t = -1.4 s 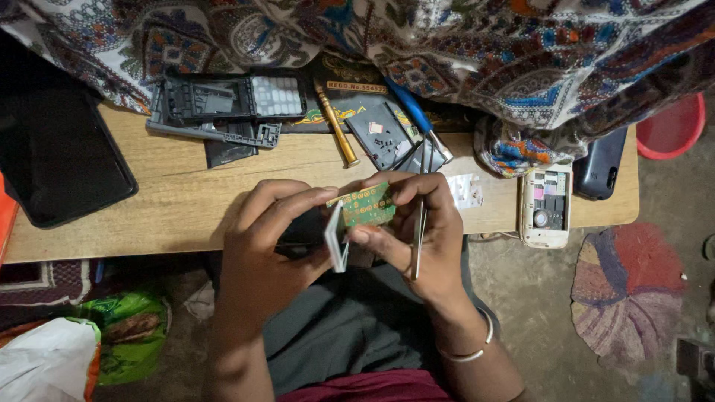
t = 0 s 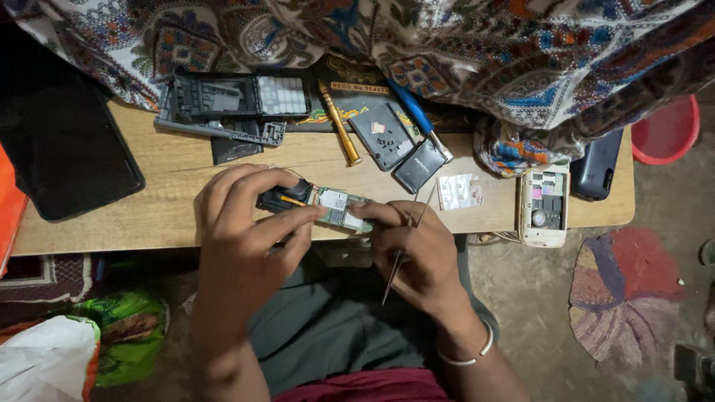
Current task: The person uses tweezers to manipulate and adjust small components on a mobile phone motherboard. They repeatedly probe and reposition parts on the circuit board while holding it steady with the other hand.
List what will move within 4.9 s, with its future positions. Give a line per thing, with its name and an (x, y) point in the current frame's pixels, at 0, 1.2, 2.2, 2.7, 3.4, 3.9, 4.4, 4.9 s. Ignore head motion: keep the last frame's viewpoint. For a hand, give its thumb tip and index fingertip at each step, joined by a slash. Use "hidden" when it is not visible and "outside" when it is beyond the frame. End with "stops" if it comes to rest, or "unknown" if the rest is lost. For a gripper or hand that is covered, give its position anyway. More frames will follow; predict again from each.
metal tweezers: (407, 243) (417, 267) (408, 270) (396, 270) (393, 270) stops
left hand: (303, 223)/(317, 209) (347, 237)/(325, 189) (333, 227)/(314, 192) (323, 234)/(313, 189) (322, 232)/(311, 194) stops
right hand: (370, 242)/(382, 241) (399, 252)/(418, 247) (385, 250)/(407, 242) (372, 251)/(381, 242) (371, 253)/(380, 250) (367, 252)/(379, 251) stops

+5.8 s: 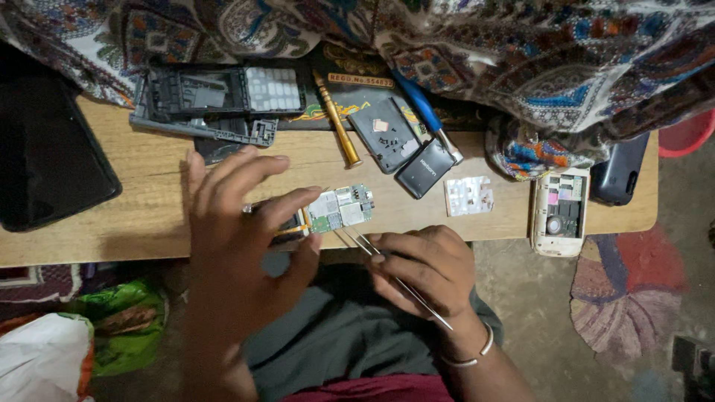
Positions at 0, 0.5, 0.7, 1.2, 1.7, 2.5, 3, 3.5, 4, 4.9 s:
metal tweezers: (397, 278) (401, 278) (405, 277) (407, 278) (408, 278) (457, 267) (453, 269) (449, 272) (443, 269) (439, 231)
tiny metal slot cover: hidden hidden hidden hidden (406, 128) (340, 190) (296, 232) (309, 244) (323, 242) (343, 215)
left hand: (324, 229)/(318, 186) (384, 131)/(380, 104) (381, 136)/(377, 107) (382, 134)/(380, 120) (383, 136)/(376, 130) (311, 225)/(295, 219) (304, 245)/(288, 238) (314, 249)/(304, 247) (330, 243)/(317, 247) (336, 234)/(314, 192)
right hand: (367, 261)/(382, 259) (375, 258)/(391, 258) (379, 253)/(392, 256) (375, 256)/(392, 256) (376, 258)/(393, 256) (401, 278)/(421, 260) (397, 271)/(416, 264) (393, 269)/(412, 265) (371, 260)/(405, 264) (390, 219)/(402, 208)

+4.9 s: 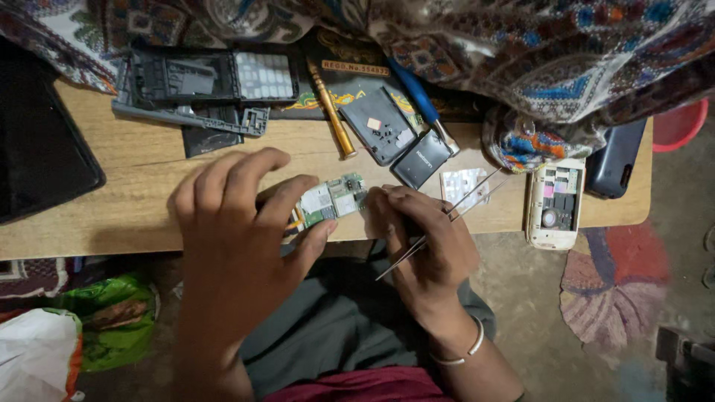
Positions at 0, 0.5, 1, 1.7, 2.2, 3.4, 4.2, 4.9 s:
green phone motherboard: (327, 201) (305, 205) (353, 200) (395, 181) (422, 214) (430, 234) (436, 251) (425, 240)
metal tweezers: (438, 223) (423, 227) (427, 226) (488, 245) (549, 264) (590, 278) (588, 263) (577, 267)
tiny metal slot cover: (348, 207) (358, 193) hidden hidden hidden (357, 191) stops
left hand: (333, 226)/(310, 183) (316, 227)/(277, 208) (360, 227)/(328, 200) (393, 209)/(360, 107) (396, 240)/(389, 137) (410, 249)/(403, 170) (413, 271)/(424, 178) (409, 254)/(415, 170)
right hand: (387, 211)/(401, 200) (362, 210)/(380, 198) (377, 219)/(393, 199) (592, 283)/(584, 195) (526, 264)/(545, 239) (530, 254)/(585, 252) (543, 254)/(579, 246) (532, 253)/(576, 237)

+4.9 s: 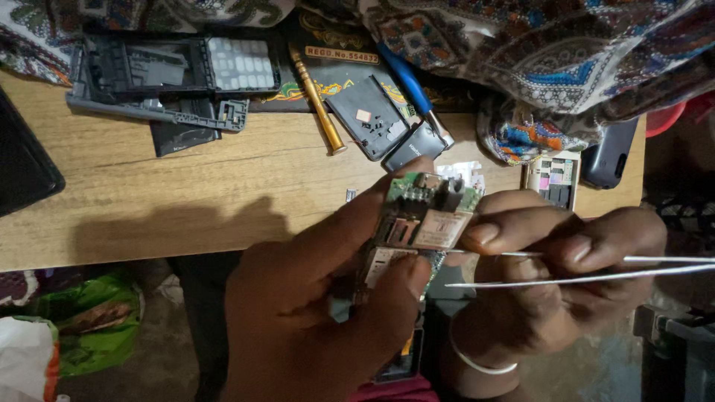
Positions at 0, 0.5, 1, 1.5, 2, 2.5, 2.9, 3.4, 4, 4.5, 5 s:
green phone motherboard: (416, 238) (402, 232) (401, 232) (391, 228) (383, 226) (383, 225) (388, 225) (385, 224) (383, 222) (382, 221) (383, 227)
metal tweezers: (581, 270) (573, 280) (573, 278) (560, 250) (542, 243) (546, 264) (555, 267) (548, 266) (527, 269) (520, 274) (512, 275)
left hand: (410, 269)/(412, 174) (402, 264)/(397, 171) (398, 262)/(396, 176) (392, 256)/(392, 174) (385, 245)/(389, 171) (382, 245)/(388, 178) (384, 247)/(395, 184) (384, 244)/(395, 178) (379, 252)/(386, 189) (376, 243)/(384, 195) (384, 250)/(393, 193)
right hand: (533, 256)/(579, 238) (522, 265)/(568, 248) (529, 261)/(572, 250) (511, 247)/(531, 231) (483, 246)/(522, 220) (517, 262)/(516, 237) (505, 266)/(529, 239) (517, 257)/(541, 241) (504, 265)/(531, 250) (475, 277)/(503, 263) (486, 285)/(502, 261)

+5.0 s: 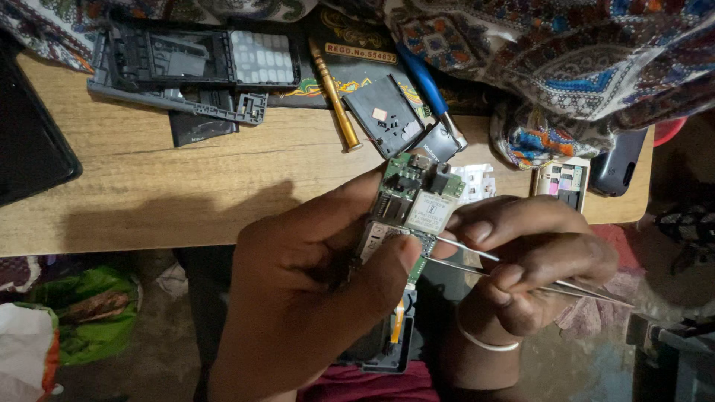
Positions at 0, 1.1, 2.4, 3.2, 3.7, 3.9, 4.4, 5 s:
green phone motherboard: (406, 223) (405, 217) (386, 203) (314, 172) (325, 176) (328, 173) (327, 180) (347, 184)
metal tweezers: (531, 276) (532, 279) (558, 247) (388, 231) (383, 258) (382, 268) (378, 291) (528, 271)
left hand: (407, 247)/(416, 189) (407, 236)/(414, 168) (376, 223)/(381, 156) (310, 194)/(302, 129) (320, 200)/(318, 129) (316, 207)/(314, 141) (323, 206)/(328, 143) (342, 211)/(340, 198)
right hand: (503, 285)/(520, 262) (480, 285)/(495, 255) (568, 269)/(559, 230) (371, 230)/(368, 182) (373, 209)/(376, 188) (372, 216)/(370, 192) (386, 264)/(362, 234) (429, 234)/(442, 213)

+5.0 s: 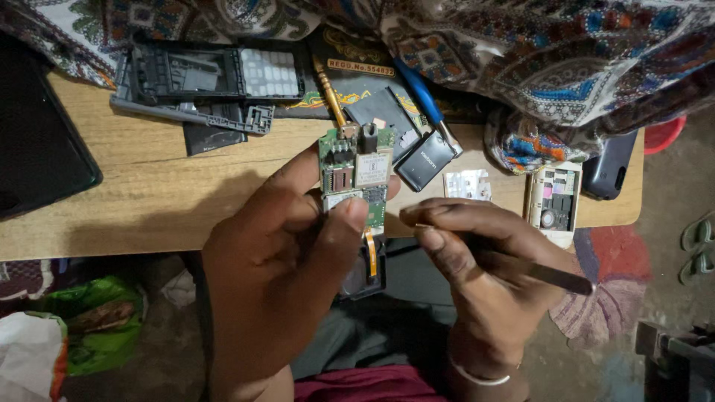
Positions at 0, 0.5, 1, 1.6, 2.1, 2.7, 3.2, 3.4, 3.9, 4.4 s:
green phone motherboard: (354, 184) (375, 190) (390, 197) (397, 199) (404, 199) (405, 200) (403, 202) (403, 200) (407, 192) (411, 194)
metal tweezers: (520, 265) (508, 233) (513, 238) (508, 249) (511, 243) (498, 216) (489, 218) (487, 218) (498, 220) (504, 222)
tiny metal slot cover: (422, 227) (419, 207) (422, 205) (424, 201) (427, 200) (424, 205) (418, 209) (418, 209) (420, 200) hidden
left hand: (350, 207)/(348, 197) (372, 215)/(359, 148) (390, 219)/(382, 149) (402, 221)/(397, 156) (412, 215)/(411, 152) (403, 224)/(400, 162) (405, 220)/(401, 160) (404, 225)/(396, 167) (408, 215)/(397, 160) (403, 213)/(404, 156)
right hand: (429, 233)/(441, 214) (435, 222)/(437, 206) (438, 217)/(442, 200) (435, 211)/(445, 197) (443, 210)/(448, 199) (441, 213)/(435, 203) (436, 216)/(430, 208) (435, 216)/(428, 209) (441, 212)/(438, 197) (429, 219)/(445, 194)

